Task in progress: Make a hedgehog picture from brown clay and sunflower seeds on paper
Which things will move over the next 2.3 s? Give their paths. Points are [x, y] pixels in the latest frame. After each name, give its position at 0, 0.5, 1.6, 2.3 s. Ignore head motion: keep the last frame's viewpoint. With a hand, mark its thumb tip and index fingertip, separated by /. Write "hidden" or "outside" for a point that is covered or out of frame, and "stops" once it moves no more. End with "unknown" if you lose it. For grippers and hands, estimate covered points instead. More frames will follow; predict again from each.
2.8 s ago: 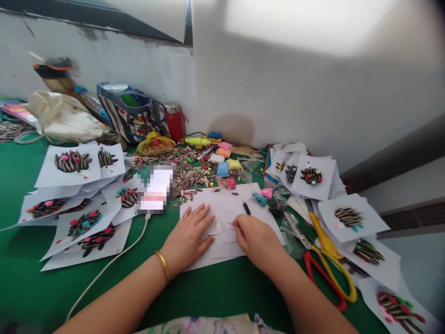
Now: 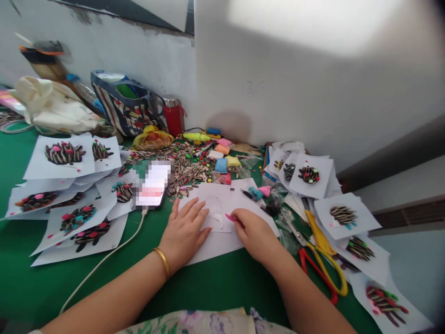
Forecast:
pink craft tool: [231, 218] [228, 225] [226, 226] [225, 230]
left hand: [209, 227]/[212, 214] [216, 241]/[221, 231] [216, 239]/[222, 231] [215, 237]/[218, 228]
right hand: [237, 221]/[231, 221] [236, 229]/[230, 228] [233, 231]/[229, 231] [232, 234]/[228, 234]

